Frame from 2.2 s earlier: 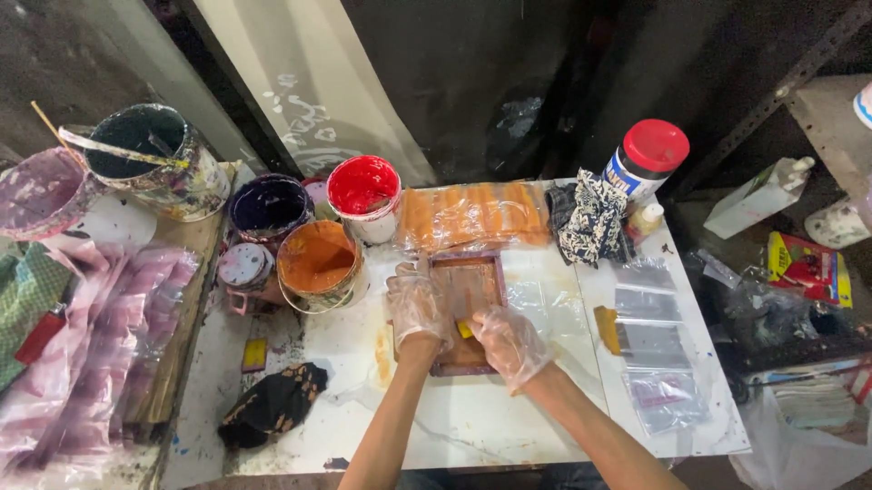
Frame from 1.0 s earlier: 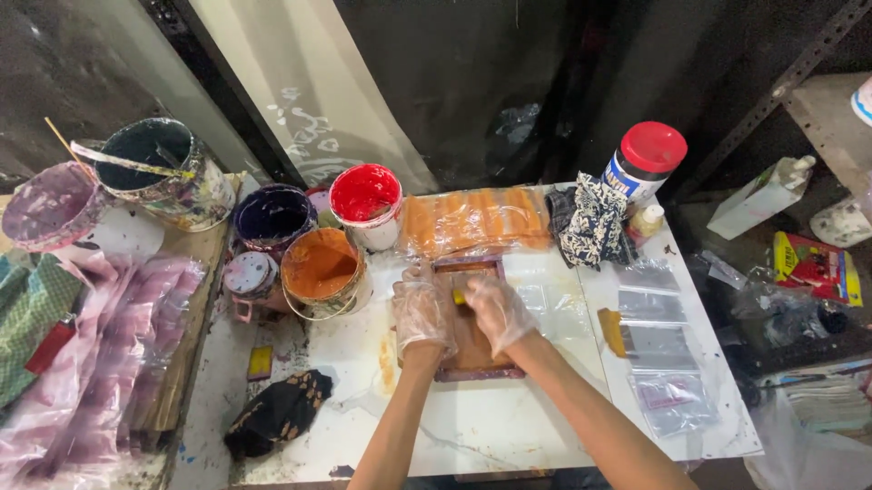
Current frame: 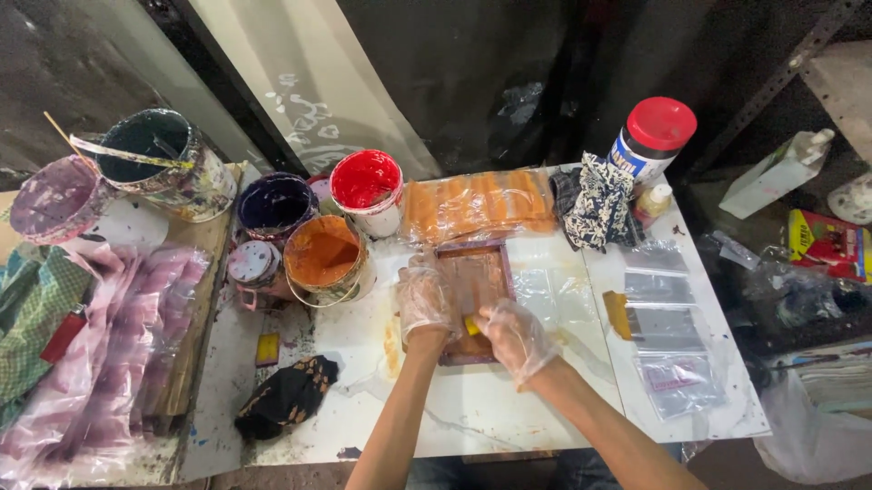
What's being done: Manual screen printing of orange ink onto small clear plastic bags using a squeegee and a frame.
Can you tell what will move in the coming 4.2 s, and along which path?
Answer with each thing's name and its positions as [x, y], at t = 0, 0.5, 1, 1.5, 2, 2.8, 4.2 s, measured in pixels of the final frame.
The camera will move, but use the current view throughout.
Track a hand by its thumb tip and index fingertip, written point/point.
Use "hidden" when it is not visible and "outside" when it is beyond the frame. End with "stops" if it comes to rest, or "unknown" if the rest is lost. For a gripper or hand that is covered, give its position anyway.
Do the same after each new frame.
small yellow squeegee: [473, 324] [476, 263] [464, 286] [488, 328] [462, 270] [476, 294] [469, 265]
right hand: [490, 332]/[482, 335] [478, 273]/[483, 269] [481, 291]/[480, 297] [490, 328]/[493, 322] [471, 273]/[472, 270] [489, 309]/[492, 312] [483, 277]/[482, 278]

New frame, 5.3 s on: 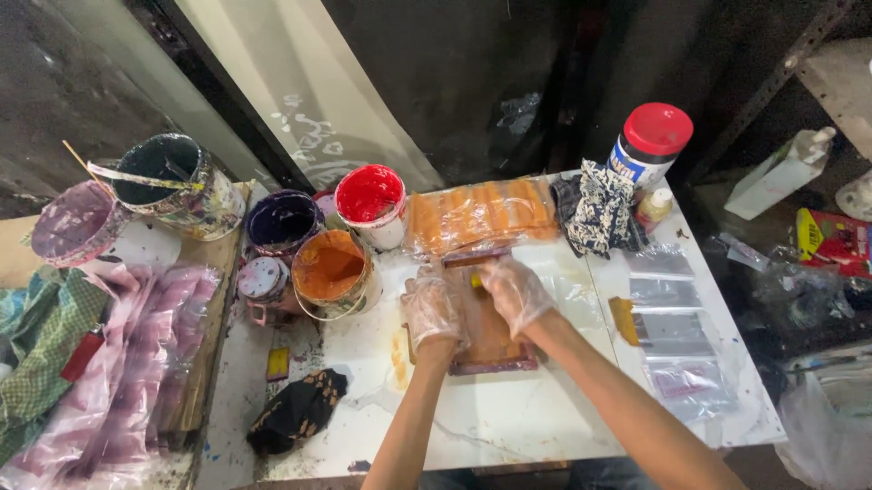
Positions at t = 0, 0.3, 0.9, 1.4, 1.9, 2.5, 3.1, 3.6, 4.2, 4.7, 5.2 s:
small wooden screen printing frame: [486, 313] [482, 312] [488, 315] [486, 311] [486, 309] [501, 294] [530, 285] [509, 309] stops
small yellow squeegee: [477, 280] [485, 342] [481, 256] [484, 256] [484, 256] [500, 237] [534, 224] [507, 253] stops
left hand: [449, 283]/[438, 261] [453, 310]/[431, 255] [450, 290]/[442, 270] [412, 284]/[418, 291] [431, 307]/[414, 280] [428, 306]/[410, 281] [416, 302]/[403, 283] [422, 307]/[404, 286] [419, 307]/[404, 288] [418, 308]/[403, 288] [400, 328]/[399, 315]
right hand: [491, 287]/[485, 289] [519, 374]/[502, 330] [478, 250]/[482, 241] [508, 282]/[517, 284] [507, 301]/[518, 301] [519, 282]/[522, 280] [546, 274]/[552, 265] [528, 294]/[536, 295] [521, 292]/[530, 297] [528, 291]/[534, 296] [523, 282]/[538, 292]

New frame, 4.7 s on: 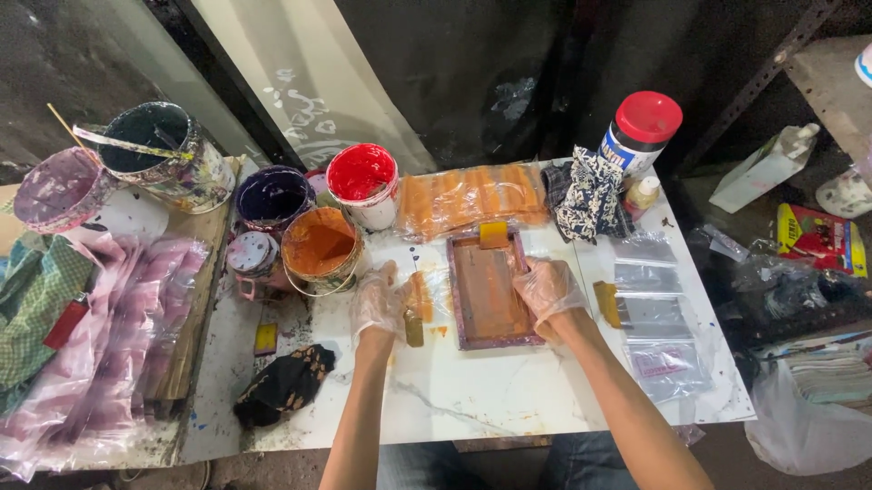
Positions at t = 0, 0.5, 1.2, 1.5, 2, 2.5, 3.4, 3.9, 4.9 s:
small yellow squeegee: [493, 234] [493, 234] [488, 235] [493, 238] [522, 213] [522, 233] stops
left hand: [408, 288]/[394, 268] [389, 306]/[388, 294] [425, 253]/[417, 268] [446, 255]/[436, 261] [464, 238]/[453, 250] [464, 242]/[455, 259] [459, 259]/[443, 257] [452, 258]/[443, 255] [417, 269]/[417, 268]
right hand: [517, 273]/[522, 279] [512, 263]/[526, 273] [498, 239]/[497, 234] [502, 244]/[504, 244] [519, 220]/[526, 211] [524, 238]/[525, 229] stops

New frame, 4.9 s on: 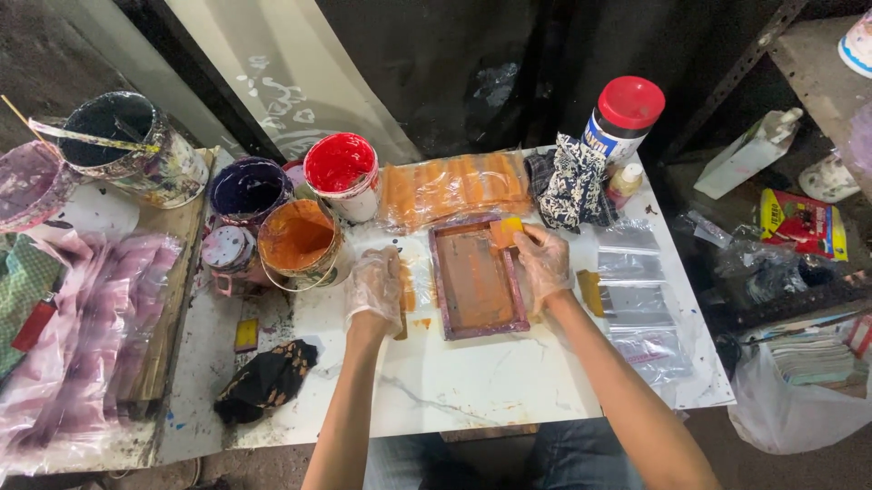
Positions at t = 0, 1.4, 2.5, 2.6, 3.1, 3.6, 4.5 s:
small yellow squeegee: [505, 231] [501, 236] [501, 235] [501, 235] [501, 235] [498, 235] [484, 285]
left hand: [401, 264]/[401, 262] [400, 274]/[402, 287] [396, 267]/[395, 280] [397, 269]/[396, 284] [398, 274]/[393, 276] [451, 243]/[439, 254] [454, 256]/[443, 261]
right hand: [510, 234]/[513, 226] [504, 240]/[505, 235] [504, 237]/[506, 232] [504, 237]/[506, 232] [504, 237]/[506, 232] [497, 241]/[500, 235] [496, 289]/[489, 286]

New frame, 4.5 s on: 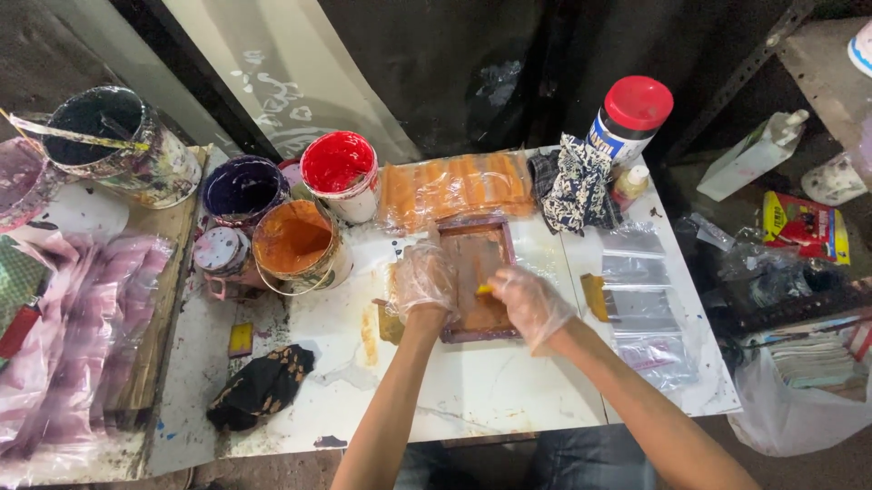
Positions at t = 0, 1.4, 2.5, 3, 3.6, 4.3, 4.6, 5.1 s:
small yellow squeegee: [485, 289] [495, 235] [479, 236] [473, 276] [469, 238] [479, 310] [475, 276] [468, 236]
right hand: [498, 293]/[491, 290] [496, 247]/[498, 244] [484, 243]/[485, 239] [485, 281]/[481, 285] [486, 255]/[478, 263] [506, 283]/[496, 290] [482, 285]/[483, 283] [483, 243]/[478, 246]

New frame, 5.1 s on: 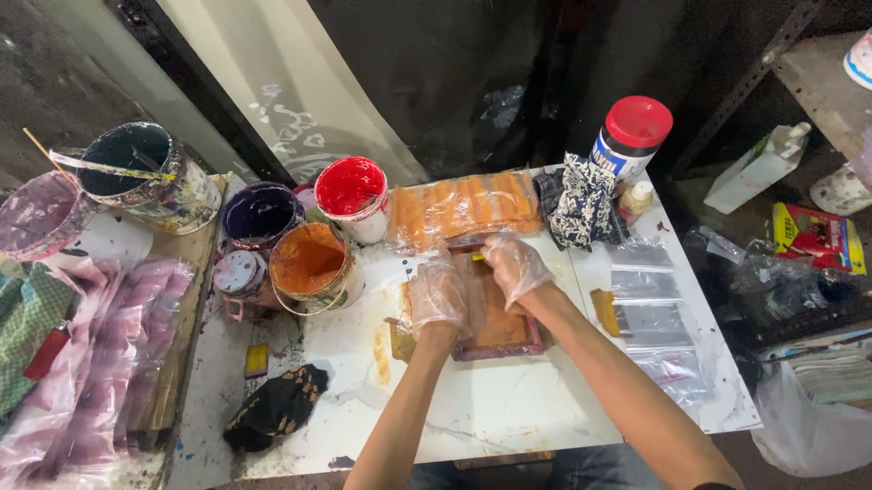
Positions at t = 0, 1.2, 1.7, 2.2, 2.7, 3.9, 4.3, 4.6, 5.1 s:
small yellow squeegee: [478, 256] [482, 289] [486, 301] [483, 281] [493, 321] [495, 296] [485, 277] [493, 312] [485, 254]
right hand: [493, 262]/[488, 265] [490, 291]/[479, 283] [493, 308]/[490, 304] [489, 287]/[484, 288] [502, 325]/[498, 322] [508, 306]/[502, 303] [499, 283]/[498, 287] [511, 317]/[507, 322] [495, 260]/[489, 256]

